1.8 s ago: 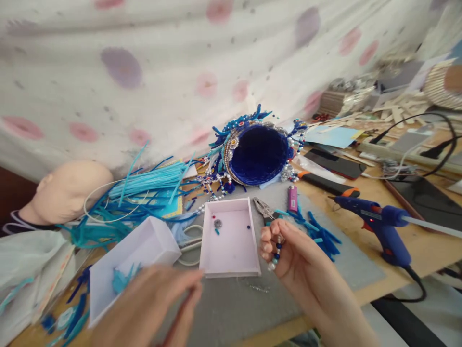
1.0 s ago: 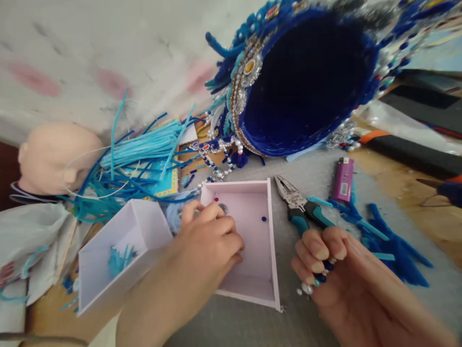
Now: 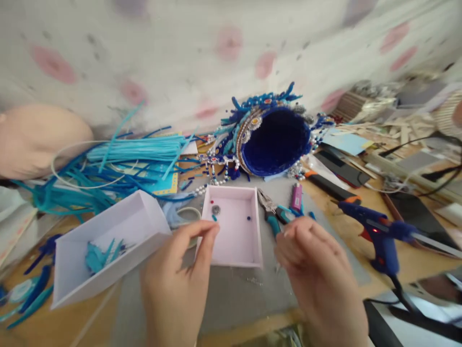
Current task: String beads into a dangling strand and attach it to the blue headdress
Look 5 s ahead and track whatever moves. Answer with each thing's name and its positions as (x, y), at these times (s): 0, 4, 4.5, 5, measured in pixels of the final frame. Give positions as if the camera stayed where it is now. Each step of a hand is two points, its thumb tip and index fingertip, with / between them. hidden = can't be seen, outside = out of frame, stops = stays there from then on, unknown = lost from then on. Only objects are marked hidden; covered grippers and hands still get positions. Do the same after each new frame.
blue and white bead strand: (278, 265) hidden hidden (247, 337)
left hand: (208, 236)/(212, 234) (206, 255)/(219, 268) (222, 271)/(232, 269) (221, 298)/(234, 299)

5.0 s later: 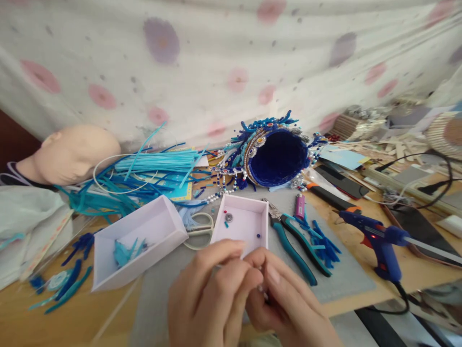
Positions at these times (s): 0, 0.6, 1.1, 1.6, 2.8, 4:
blue and white bead strand: (261, 288) (274, 256) (280, 241) (287, 249) (300, 264) hidden
left hand: (240, 265)/(250, 264) (210, 239)/(222, 240) (222, 266)/(226, 276) (248, 256)/(251, 268) (255, 261)/(254, 263) (242, 209)/(241, 214)
right hand: (262, 257)/(246, 285) (285, 244)/(280, 267) (298, 212)/(300, 221) (304, 219)/(305, 227) (313, 228)/(314, 243) (318, 234)/(316, 252)

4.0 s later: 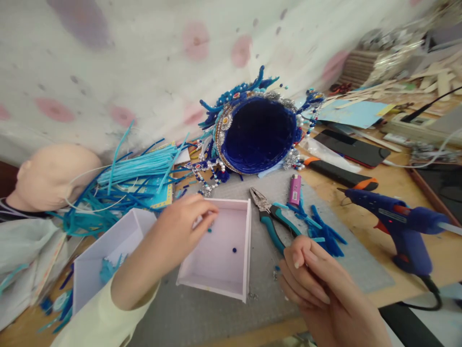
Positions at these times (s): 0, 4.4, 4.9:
left hand: (215, 214)/(219, 217) (102, 328)/outside unknown

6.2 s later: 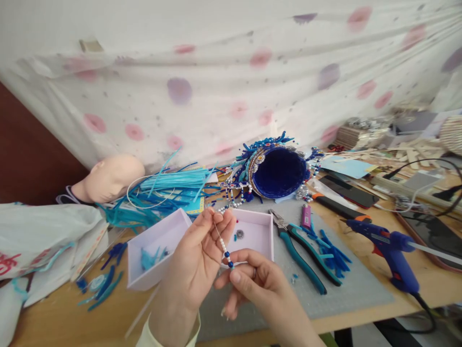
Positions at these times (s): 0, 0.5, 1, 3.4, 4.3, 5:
blue and white bead strand: (227, 256) (219, 257) (204, 272) (192, 269) (212, 284) (221, 264)
left hand: (210, 217)/(212, 212) (203, 224)/(200, 214) (196, 233)/(188, 233) (194, 231)/(196, 236) (198, 243)/(196, 251) (213, 236)/(213, 237)
right hand: (229, 272)/(224, 265) (220, 287)/(220, 266) (249, 225)/(249, 237) (227, 192)/(226, 201) (222, 285)/(221, 283) (225, 265)/(227, 271)

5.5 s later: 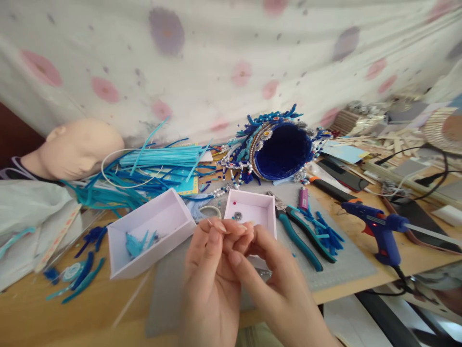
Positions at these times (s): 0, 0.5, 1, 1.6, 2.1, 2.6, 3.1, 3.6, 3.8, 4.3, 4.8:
blue and white bead strand: (245, 245) (257, 233) (270, 221) (310, 245) (292, 187) (302, 196) (256, 167) (250, 168) (250, 168) (249, 174) (247, 175)
left hand: (225, 225)/(226, 230) (261, 217)/(254, 221) (280, 166)/(272, 167) (284, 171)/(287, 170) (314, 167)/(291, 152) (299, 172)/(295, 172) (243, 146)/(244, 154) (243, 160)/(246, 163) (245, 159)/(247, 164) (242, 164)/(243, 166) (243, 157)/(243, 161)
right hand: (232, 253)/(235, 259) (253, 244)/(249, 252) (325, 210)/(301, 207) (322, 226)/(288, 204) (307, 194)/(295, 190) (309, 205)/(299, 197) (270, 172)/(271, 176) (252, 171)/(255, 179) (249, 173)/(250, 178) (247, 174)/(246, 178) (245, 177)/(245, 183)

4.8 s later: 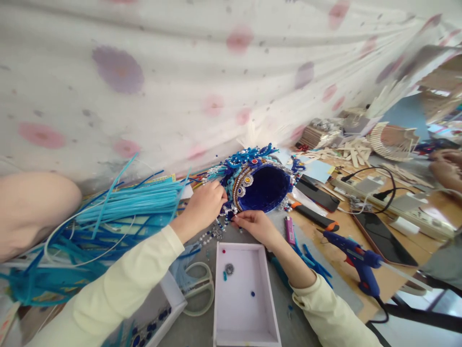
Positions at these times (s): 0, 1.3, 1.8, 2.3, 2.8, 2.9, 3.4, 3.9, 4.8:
left hand: (226, 199)/(226, 202) (230, 203)/(229, 208) (224, 205)/(224, 203) (228, 210)/(226, 211) (222, 205)/(222, 208) (219, 204)/(220, 207) (220, 203)/(219, 204) (219, 205)/(226, 207) (222, 199)/(222, 190)

